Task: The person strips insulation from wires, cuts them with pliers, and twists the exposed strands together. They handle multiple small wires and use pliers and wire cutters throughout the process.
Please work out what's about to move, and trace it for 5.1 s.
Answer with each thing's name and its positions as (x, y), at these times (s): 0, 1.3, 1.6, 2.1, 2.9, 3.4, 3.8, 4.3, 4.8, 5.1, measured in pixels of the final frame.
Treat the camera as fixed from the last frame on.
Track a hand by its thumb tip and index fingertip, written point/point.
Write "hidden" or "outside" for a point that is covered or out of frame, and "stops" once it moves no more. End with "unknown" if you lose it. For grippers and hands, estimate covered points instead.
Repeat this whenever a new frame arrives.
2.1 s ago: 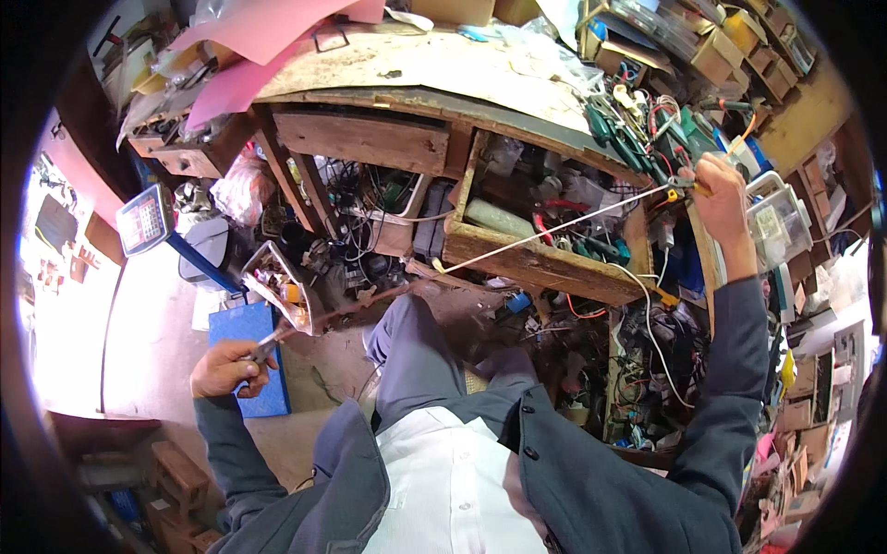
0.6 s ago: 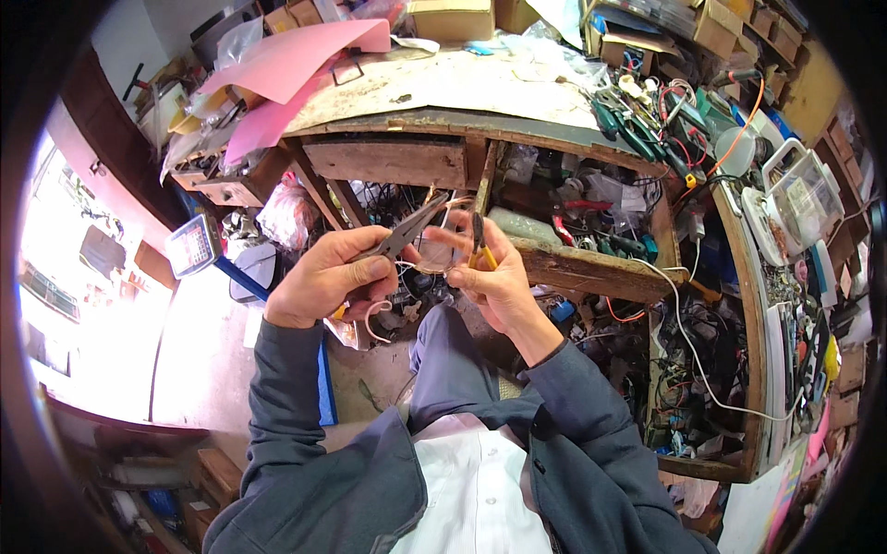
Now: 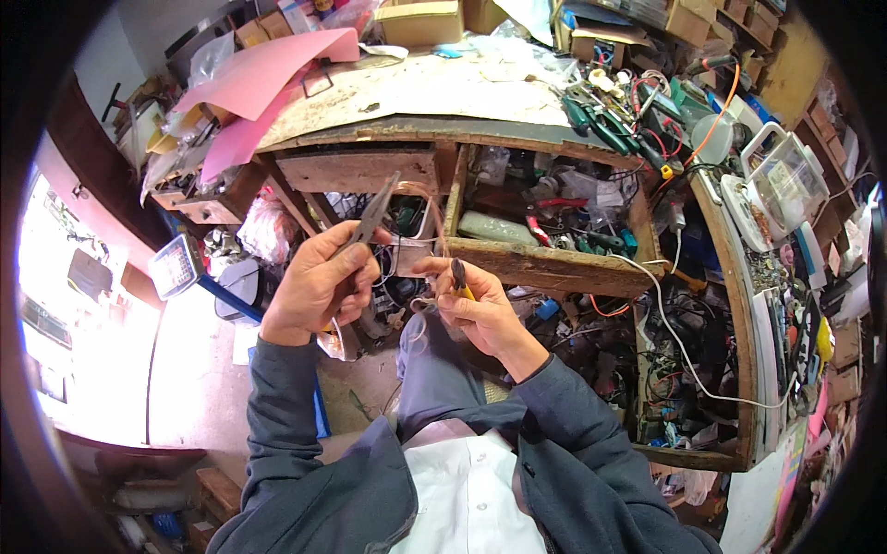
yellow-handled wire cutters: (462, 284) (571, 264) (573, 261) (554, 256) (543, 242) (553, 243) stops
thin white wire with copper strands: (434, 235) (535, 296) (551, 314) (530, 303) (502, 278) (501, 264) (511, 255) stops
large dark metal scissors: hidden hidden hidden hidden hidden hidden hidden hidden (629, 74) (633, 39)
left hand: (364, 244)/(383, 239) (479, 213)/(478, 213) (511, 214)/(510, 201) (518, 273)/(522, 268) (488, 261)/(487, 262) (484, 231)/(482, 232) (488, 226)/(486, 228) stops
right hand: (441, 296)/(443, 291) (535, 284)/(539, 276) (535, 278)/(543, 263) (523, 268)/(519, 247) (530, 248)/(536, 228) (538, 206)/(541, 200) (618, 106)/(614, 104) (617, 104)/(608, 94) (611, 72)/(618, 77) (632, 24)/(618, 24)

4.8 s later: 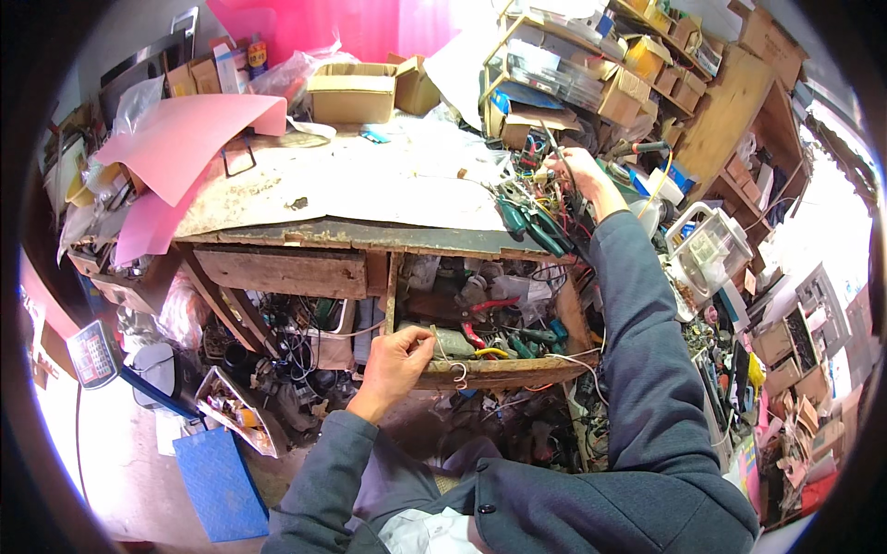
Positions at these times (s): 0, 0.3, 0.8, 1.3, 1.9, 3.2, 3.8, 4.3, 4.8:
thin white wire with copper strands: (455, 367) (456, 367) (454, 365) (455, 363) (388, 377) (332, 473) (345, 474) hidden hidden
large dark metal scissors: (561, 163) (573, 131) (569, 145) (546, 161) (432, 428) (356, 449) (372, 447) (491, 230) (501, 301)
left hand: (431, 340)/(429, 339) (430, 340)/(427, 338) (427, 338)/(424, 337) (428, 332)/(424, 328) (355, 367)/(358, 365) (307, 444)/(305, 439) (331, 441)/(329, 433) (462, 199)/(458, 199) (427, 160)/(426, 164)
right hand: (545, 162)/(550, 166) (577, 118)/(559, 113) (557, 158)/(578, 141) (534, 176)/(541, 168) (414, 442)/(426, 431) (356, 472)/(373, 450) (365, 464)/(381, 449) (476, 244)/(484, 247) (494, 315)/(507, 306)

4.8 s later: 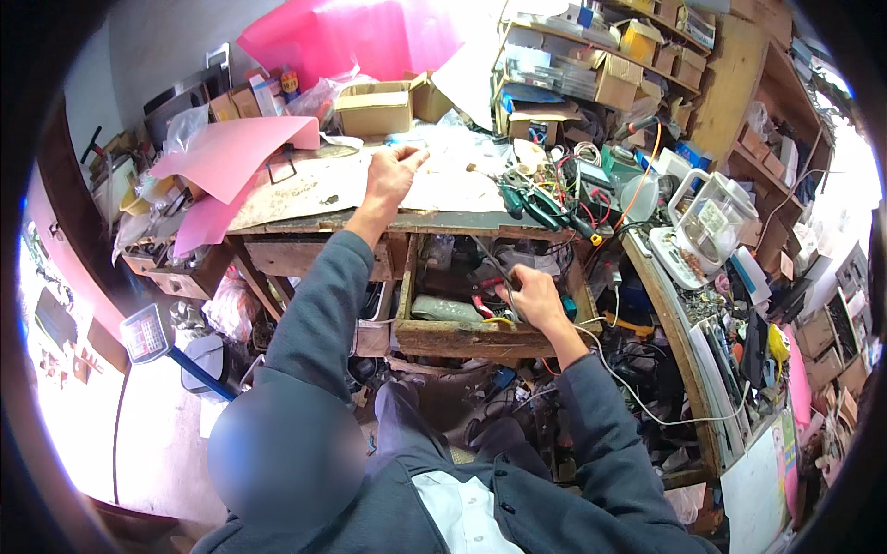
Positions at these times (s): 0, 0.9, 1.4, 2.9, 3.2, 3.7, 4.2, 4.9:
large dark metal scissors: (504, 274) (506, 284) (501, 287) (542, 283) (544, 280) (537, 283) (533, 280) (489, 202)
small white plug with short wires: hidden hidden hidden hidden hidden (506, 114) (439, 90) (377, 384)
left hand: (425, 155)/(425, 159) (462, 194)/(460, 193) (391, 164)/(395, 157) (517, 189)/(514, 176) (529, 197)/(523, 185) (513, 118)/(506, 105) (456, 112)/(431, 97) (365, 391)/(370, 380)
right hand: (498, 287)/(511, 280) (504, 302)/(514, 298) (501, 304)/(511, 298) (529, 282)/(534, 288) (525, 286)/(532, 290) (523, 288)/(530, 291) (521, 289)/(528, 288) (495, 202)/(497, 194)

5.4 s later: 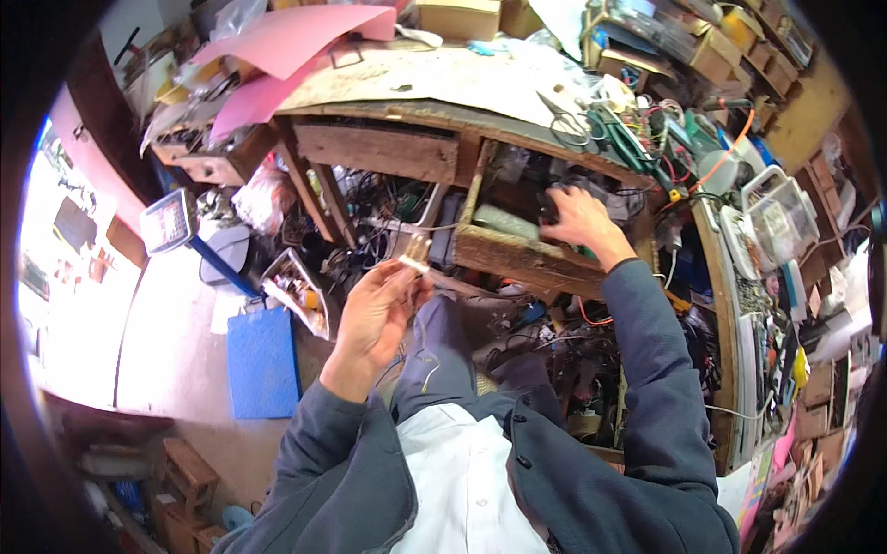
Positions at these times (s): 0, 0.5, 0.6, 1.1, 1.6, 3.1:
small white plug with short wires: (414, 260) (413, 253) (413, 255) (414, 258) (424, 257) (437, 265)
red-handled snips: (549, 219) (546, 220) (544, 217) (555, 204) (551, 210) (489, 296)
left hand: (402, 273)/(406, 265) (395, 264)/(407, 256) (391, 263)/(405, 257) (399, 267)/(407, 253) (405, 259)/(414, 248) (423, 265)/(428, 254)
right hand: (540, 227)/(553, 193) (550, 241)/(555, 197) (550, 241)/(553, 195) (574, 214)/(575, 196) (552, 229)/(558, 219) (507, 324)/(516, 301)

